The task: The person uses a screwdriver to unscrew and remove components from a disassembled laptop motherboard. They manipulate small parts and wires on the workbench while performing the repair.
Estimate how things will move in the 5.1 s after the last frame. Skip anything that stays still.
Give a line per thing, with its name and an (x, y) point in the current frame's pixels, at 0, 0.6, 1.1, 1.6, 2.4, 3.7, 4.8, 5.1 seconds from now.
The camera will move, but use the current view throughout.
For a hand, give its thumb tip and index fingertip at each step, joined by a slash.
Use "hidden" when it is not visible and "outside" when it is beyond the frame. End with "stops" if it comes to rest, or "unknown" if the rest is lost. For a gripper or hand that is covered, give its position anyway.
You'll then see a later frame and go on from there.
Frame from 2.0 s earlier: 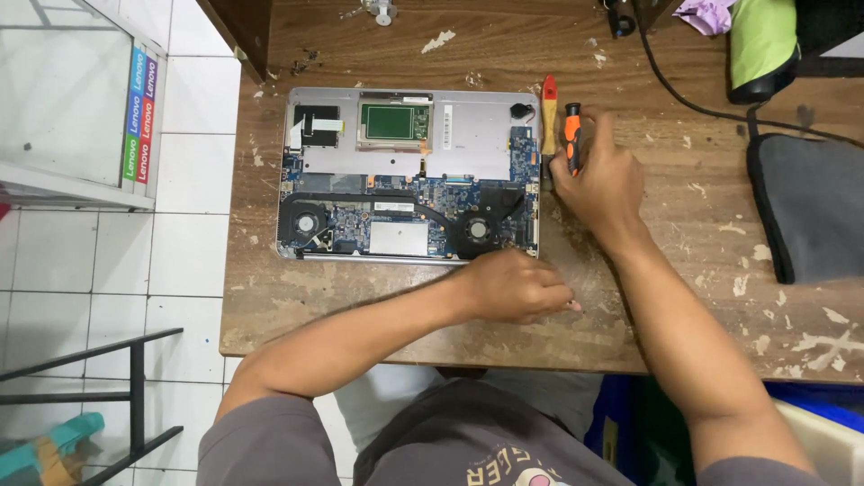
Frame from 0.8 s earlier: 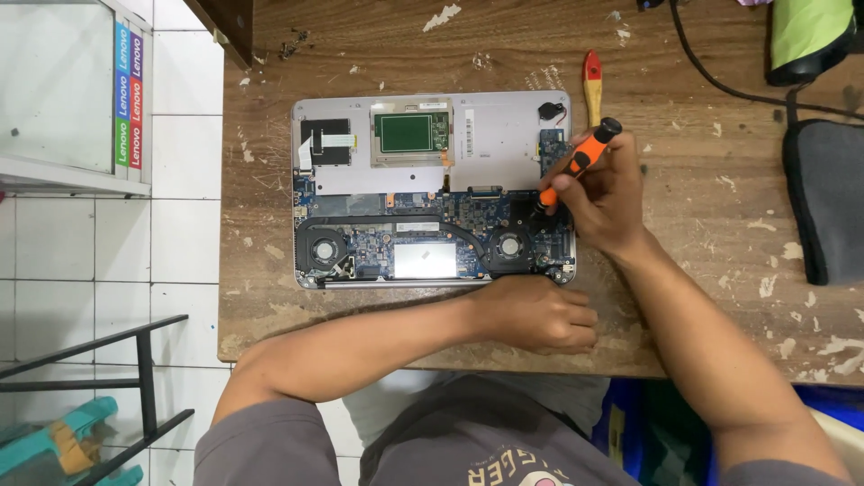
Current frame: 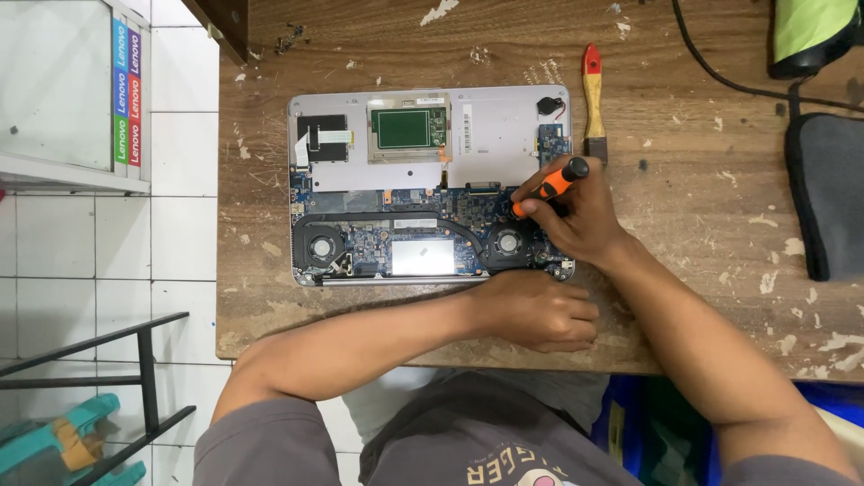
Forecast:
orange and black screwdriver: (547, 189) (540, 199) (537, 203) (534, 204) (526, 201) (525, 190) (529, 191) (521, 198)
right hand: (527, 191)/(545, 163) (516, 207)/(539, 175) (512, 215)/(535, 179) (508, 216)/(533, 182) (494, 212)/(522, 186) (496, 207)/(525, 171) (503, 203)/(526, 171) (497, 211)/(512, 193)

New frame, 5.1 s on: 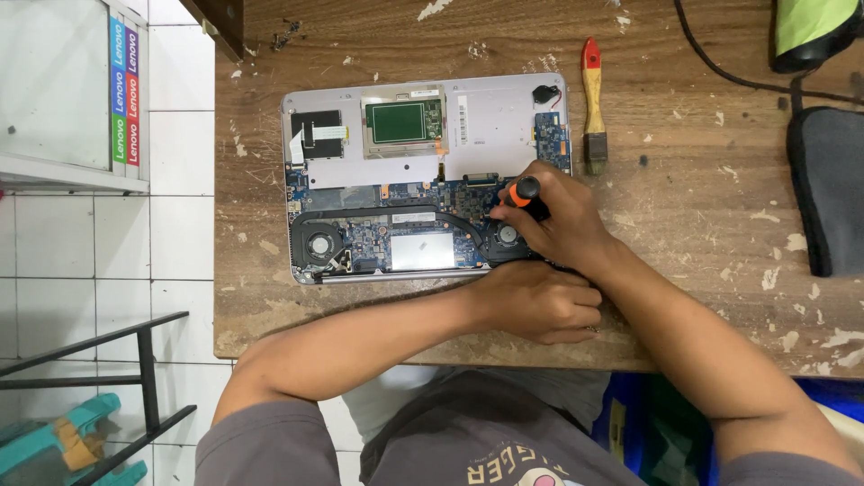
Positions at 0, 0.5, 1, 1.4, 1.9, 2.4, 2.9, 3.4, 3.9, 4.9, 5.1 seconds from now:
orange and black screwdriver: (520, 194) (527, 191) (540, 202) (539, 203) (537, 201) (534, 198) (531, 196) (520, 196) (518, 191) (521, 186) (512, 182)
left hand: (593, 332)/(578, 318) (562, 302)/(569, 287) (536, 202)/(556, 181) (538, 205)/(552, 184) (533, 200)/(554, 184) (537, 199)/(535, 190) (546, 195)/(550, 188) (536, 207)/(545, 189) (519, 198)/(547, 183) (533, 200)/(539, 178) (529, 203)/(523, 176)
right hand: (496, 208)/(511, 189) (497, 204)/(516, 193) (511, 201)/(521, 194) (510, 201)/(509, 195) (505, 204)/(519, 193) (509, 199)/(507, 206) (506, 208)/(506, 191) (509, 217)/(500, 184) (516, 206)/(497, 190) (505, 211)/(499, 189) (509, 201)/(507, 198)

